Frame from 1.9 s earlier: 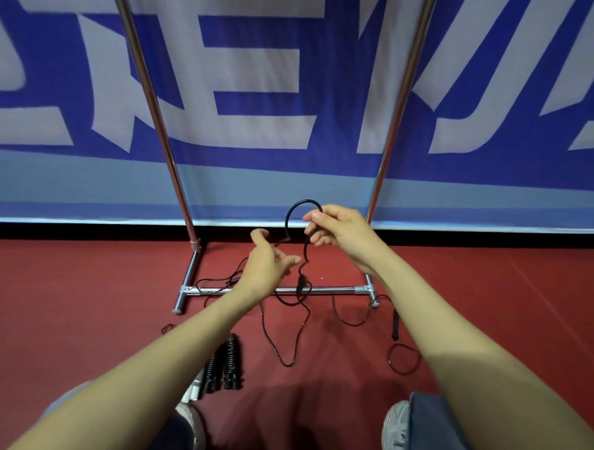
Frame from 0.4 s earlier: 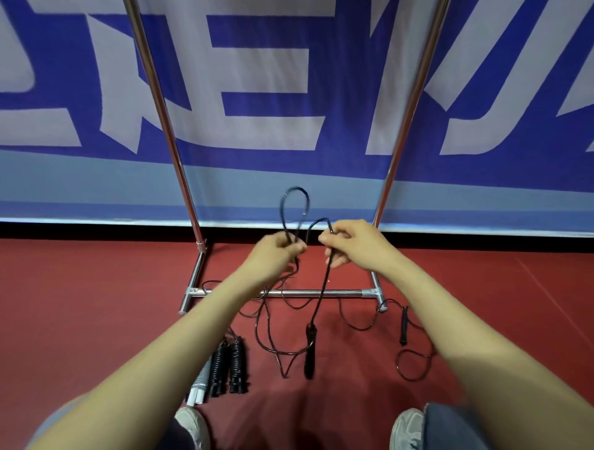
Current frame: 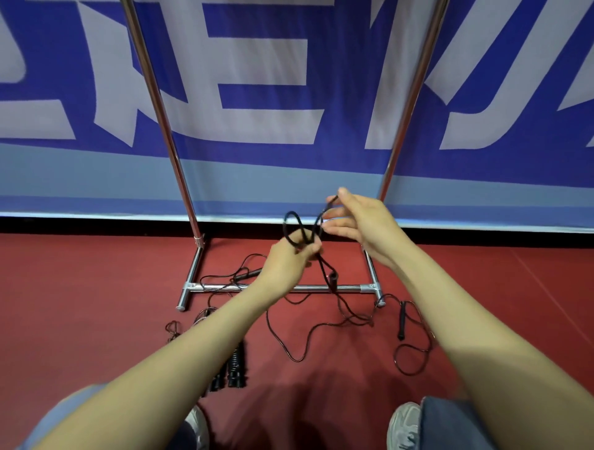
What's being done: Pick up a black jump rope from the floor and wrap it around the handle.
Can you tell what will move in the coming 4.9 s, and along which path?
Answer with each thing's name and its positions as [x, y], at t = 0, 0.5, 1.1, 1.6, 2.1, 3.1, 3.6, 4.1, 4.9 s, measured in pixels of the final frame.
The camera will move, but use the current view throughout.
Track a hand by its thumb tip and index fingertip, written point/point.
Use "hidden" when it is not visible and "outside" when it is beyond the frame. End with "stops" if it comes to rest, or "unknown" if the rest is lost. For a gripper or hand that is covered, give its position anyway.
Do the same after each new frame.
black jump rope: [317, 255] [306, 237] [317, 228] [324, 238] [333, 248] [329, 243] [317, 237] [330, 236] [323, 238]
left hand: [318, 246]/[322, 246] [285, 199]/[289, 197] [269, 188]/[273, 191] [281, 194]/[289, 197] [324, 279]/[320, 284] [323, 284]/[335, 271] [306, 226]/[302, 221] [330, 251]/[341, 265] [289, 211]/[309, 217]
right hand: [338, 193]/[325, 202] [310, 268]/[309, 272] [325, 245]/[343, 263] [309, 267]/[311, 261] [343, 216]/[350, 217] [318, 238]/[322, 239] [316, 259]/[310, 246] [326, 219]/[330, 217] [316, 232]/[318, 229]

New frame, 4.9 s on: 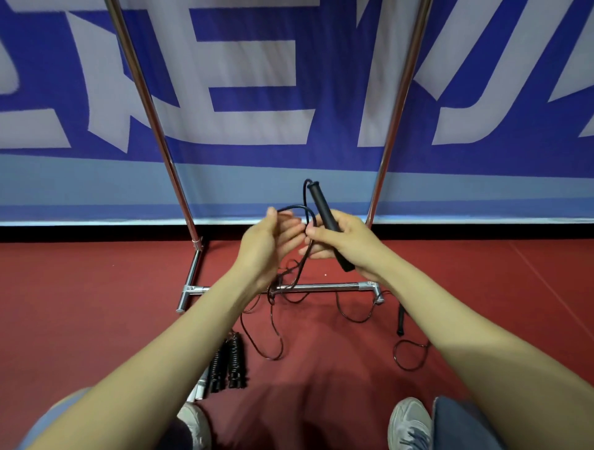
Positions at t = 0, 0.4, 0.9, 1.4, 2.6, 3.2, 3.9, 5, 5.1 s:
black jump rope: [314, 237] [313, 242] [298, 251] [311, 261] [314, 259] [310, 263] [305, 258] [322, 261] [320, 263]
left hand: [280, 211]/[300, 217] [300, 273]/[308, 272] [275, 199]/[275, 198] [312, 285]/[318, 290] [270, 210]/[272, 207] [294, 228]/[294, 228] [311, 264]/[306, 271] [237, 224]/[244, 225] [269, 241]/[283, 243]
right hand: [306, 231]/[308, 228] [322, 208]/[320, 205] [293, 244]/[293, 238] [325, 205]/[325, 201] [305, 251]/[301, 247] [312, 245]/[301, 231] [308, 222]/[311, 216] [309, 220]/[304, 224] [309, 220]/[303, 222]

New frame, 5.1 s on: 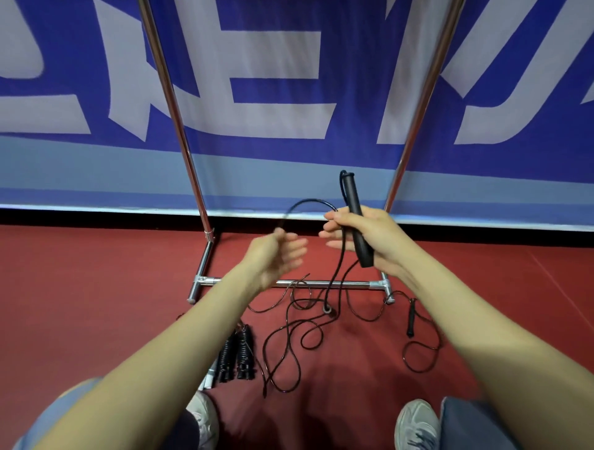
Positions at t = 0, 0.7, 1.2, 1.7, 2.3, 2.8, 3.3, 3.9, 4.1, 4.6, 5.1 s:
black jump rope: [341, 260] [328, 268] [332, 251] [346, 252] [352, 246] [351, 246] [363, 209] [363, 206] [354, 204] [329, 224] [334, 227]
left hand: [287, 235]/[301, 238] [303, 218]/[309, 221] [292, 207]/[298, 219] [322, 214]/[310, 242] [309, 212]/[313, 220] [309, 213]/[312, 222] [348, 251]/[357, 220] [352, 263]/[360, 229] [328, 215]/[328, 213] [297, 206]/[305, 192] [331, 223]/[319, 204]
right hand: [331, 215]/[325, 217] [323, 232]/[312, 229] [319, 257]/[310, 229] [349, 273]/[330, 252] [359, 271]/[336, 224] [358, 265]/[336, 223] [366, 210]/[376, 168] [343, 212]/[364, 173] [338, 219]/[356, 174] [326, 248]/[333, 184] [323, 256]/[332, 206]

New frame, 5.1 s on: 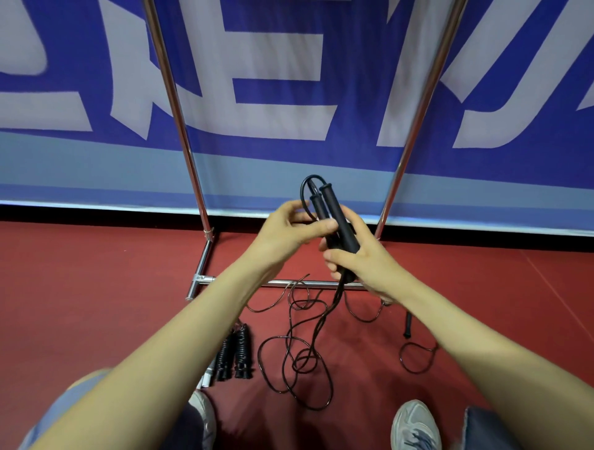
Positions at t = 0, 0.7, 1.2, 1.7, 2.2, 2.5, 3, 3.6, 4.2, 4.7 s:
black jump rope: [334, 227] [328, 228] [318, 213] [357, 184] [308, 277] [316, 277] [322, 216] [342, 192] [345, 203] [343, 204]
left hand: [331, 223]/[320, 204] [330, 217]/[329, 214] [317, 197]/[316, 194] [325, 227]/[313, 248] [291, 271]/[295, 267] [329, 257]/[325, 258] [331, 228]/[343, 244] [334, 222]/[338, 211] [334, 226]/[348, 217] [338, 239]/[350, 215]
right hand: [323, 256]/[332, 206] [309, 257]/[309, 231] [315, 232]/[311, 210] [349, 196]/[348, 186] [325, 297]/[308, 277] [329, 292]/[333, 272] [341, 234]/[342, 192] [349, 212]/[350, 185] [343, 221]/[354, 202] [342, 204]/[340, 203]

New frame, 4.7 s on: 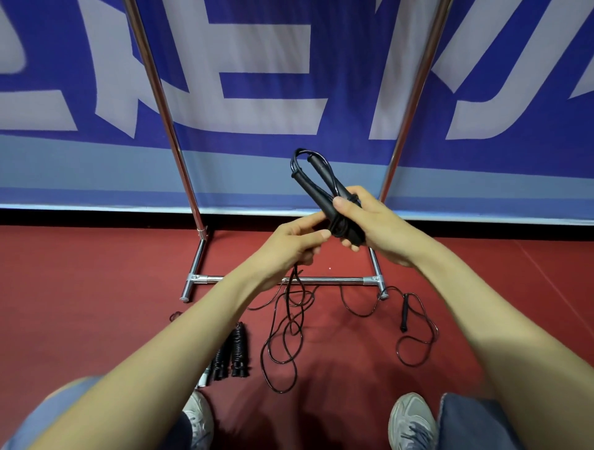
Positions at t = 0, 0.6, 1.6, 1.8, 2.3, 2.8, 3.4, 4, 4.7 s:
black jump rope: [332, 199] [318, 214] [336, 196] [335, 193] [319, 275] [321, 248] [325, 197] [332, 195] [316, 275]
left hand: [328, 235]/[340, 211] [298, 246]/[301, 254] [323, 226]/[337, 239] [324, 234]/[331, 240] [296, 259]/[299, 254] [316, 232]/[315, 231] [321, 218]/[320, 211] [314, 204]/[319, 224] [292, 272]/[300, 269]
right hand: [331, 200]/[330, 198] [328, 216]/[343, 206] [338, 208]/[343, 185] [337, 207]/[342, 185] [327, 282]/[316, 261] [317, 259]/[306, 232] [323, 210]/[326, 175] [330, 203]/[342, 189] [331, 279]/[316, 263]

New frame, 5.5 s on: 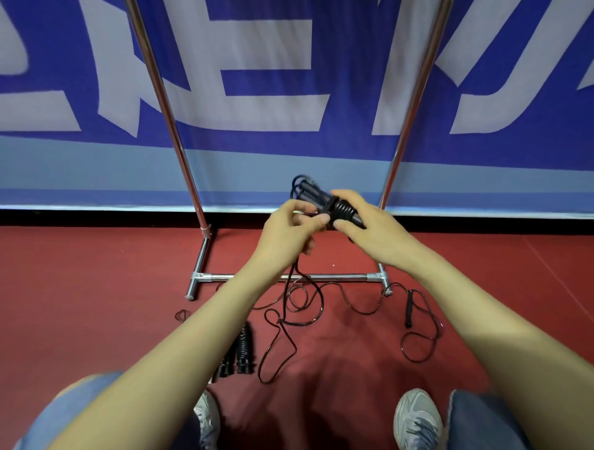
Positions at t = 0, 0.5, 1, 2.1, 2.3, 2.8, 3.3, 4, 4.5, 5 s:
black jump rope: [332, 207] [359, 177] [331, 286] [338, 209] [338, 219] [349, 192] [351, 190] [331, 298] [322, 247] [338, 202]
left hand: [324, 214]/[319, 212] [322, 220]/[324, 239] [316, 266]/[316, 261] [314, 202]/[323, 203] [321, 208]/[327, 204] [316, 214]/[326, 224] [314, 214]/[327, 218] [309, 290]/[303, 294] [311, 233]/[314, 226] [314, 220]/[311, 225]
right hand: [335, 220]/[329, 191] [361, 189]/[360, 164] [341, 291]/[322, 276] [342, 220]/[334, 183] [345, 228]/[339, 202] [352, 207]/[348, 169] [353, 205]/[349, 170] [336, 305]/[309, 291] [323, 258]/[310, 217] [340, 213]/[337, 174]

